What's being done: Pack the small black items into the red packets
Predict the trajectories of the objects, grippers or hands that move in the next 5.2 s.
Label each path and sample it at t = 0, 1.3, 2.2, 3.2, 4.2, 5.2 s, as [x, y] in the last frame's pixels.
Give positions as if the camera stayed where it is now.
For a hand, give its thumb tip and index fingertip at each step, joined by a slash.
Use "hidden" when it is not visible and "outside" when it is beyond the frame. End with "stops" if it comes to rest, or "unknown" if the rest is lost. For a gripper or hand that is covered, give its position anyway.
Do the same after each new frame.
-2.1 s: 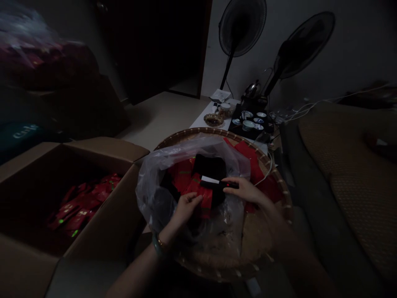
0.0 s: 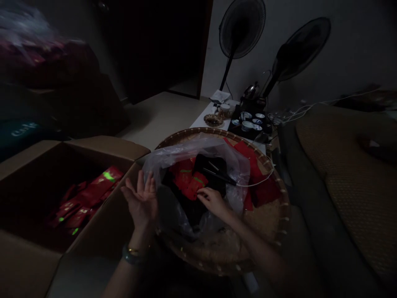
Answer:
red foil packet: [193, 190] [196, 203] [198, 194] [199, 195] [201, 203] [190, 195]
left hand: [123, 186]/[130, 175] [196, 191]/[195, 193] [196, 197]/[196, 194] [189, 202]/[192, 201] [200, 211]/[205, 196] [187, 206]/[191, 199]
right hand: [198, 195]/[197, 194] [201, 190]/[196, 179] [204, 193]/[201, 193] [206, 195]/[205, 196] [203, 198]/[192, 206] [209, 203]/[202, 194]

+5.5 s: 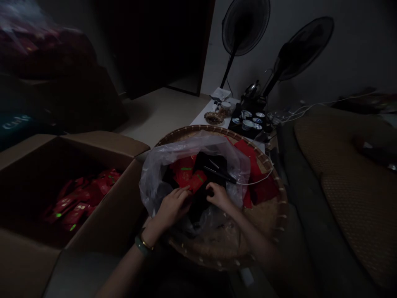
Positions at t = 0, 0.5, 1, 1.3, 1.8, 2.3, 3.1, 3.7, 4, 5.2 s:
handful of small black items: [210, 192] [210, 191] [207, 190] [201, 191] [200, 191] [200, 192] [197, 193] hidden hidden hidden
right hand: [210, 196]/[206, 191] [213, 191]/[211, 186] [214, 182]/[207, 182] [206, 194]/[201, 184] [199, 199]/[196, 187] [201, 201]/[196, 191] [198, 202]/[192, 189] [211, 195]/[204, 187] [206, 198]/[203, 193] [194, 196]/[190, 197]

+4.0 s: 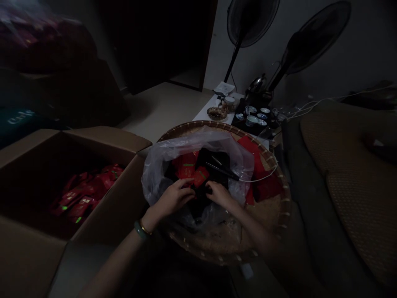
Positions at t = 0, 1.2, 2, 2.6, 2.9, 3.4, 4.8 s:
left hand: [192, 196]/[195, 196] [192, 197]/[195, 196] [189, 196]/[193, 194] [190, 196]/[193, 194] [186, 194]/[188, 191] [185, 196]/[189, 194] [190, 198]/[189, 191]
right hand: [208, 194]/[204, 189] [196, 192]/[192, 193] [202, 192]/[194, 179] [197, 199]/[194, 193] [198, 198]/[194, 197] [194, 198]/[192, 198] [196, 193]/[192, 196]

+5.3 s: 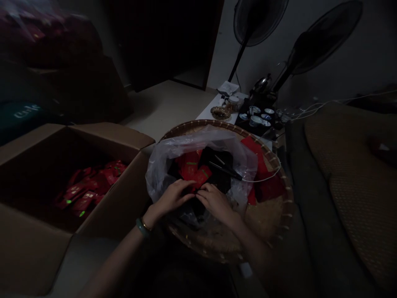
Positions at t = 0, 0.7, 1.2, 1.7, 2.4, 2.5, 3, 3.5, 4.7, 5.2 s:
red foil packet: [195, 189] [198, 191] [203, 193] [205, 188] [205, 193] [205, 194] [206, 199] [208, 201] [202, 179] [211, 181]
left hand: [193, 196]/[197, 183] [197, 193]/[199, 190] [201, 184]/[202, 177] [208, 195]/[210, 189] [213, 205]/[208, 191] [213, 206]/[207, 192] [212, 202]/[210, 195] [212, 208]/[211, 203] [209, 185]/[206, 181] [219, 185]/[217, 181]
right hand: [198, 196]/[196, 197] [199, 196]/[196, 194] [208, 185]/[209, 187] [211, 188]/[211, 174] [212, 188]/[210, 189] [212, 190]/[209, 191] [211, 186]/[211, 189] [205, 183]/[209, 190] [223, 168]/[222, 156] [222, 173]/[216, 166]

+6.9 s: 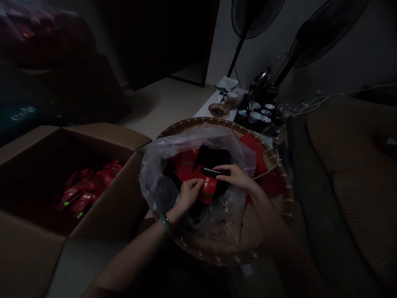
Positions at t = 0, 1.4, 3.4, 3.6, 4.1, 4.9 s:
red foil packet: [208, 189] [197, 190] hidden hidden hidden hidden
left hand: [204, 181]/[206, 184] [193, 187]/[193, 188] unknown
right hand: [217, 177]/[213, 170] [215, 179]/[210, 179] [207, 183]/[202, 184] [211, 191]/[204, 193] [211, 195]/[208, 196] [203, 197]/[200, 197]

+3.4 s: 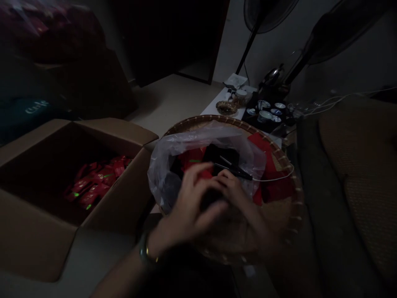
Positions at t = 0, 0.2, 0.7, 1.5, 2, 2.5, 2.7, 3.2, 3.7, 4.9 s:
red foil packet: hidden [211, 193] [212, 198] [210, 197] [210, 193] [202, 191] [199, 190] [197, 190] [193, 189] [200, 190]
right hand: [216, 182]/[210, 182] [220, 190]/[213, 191] [220, 193]/[217, 195] [212, 196]/[208, 195] [215, 193]/[207, 189] [223, 185]/[216, 182] [212, 203]/[207, 185] [212, 199]/[206, 189] [217, 188]/[214, 182] [215, 199]/[206, 188]

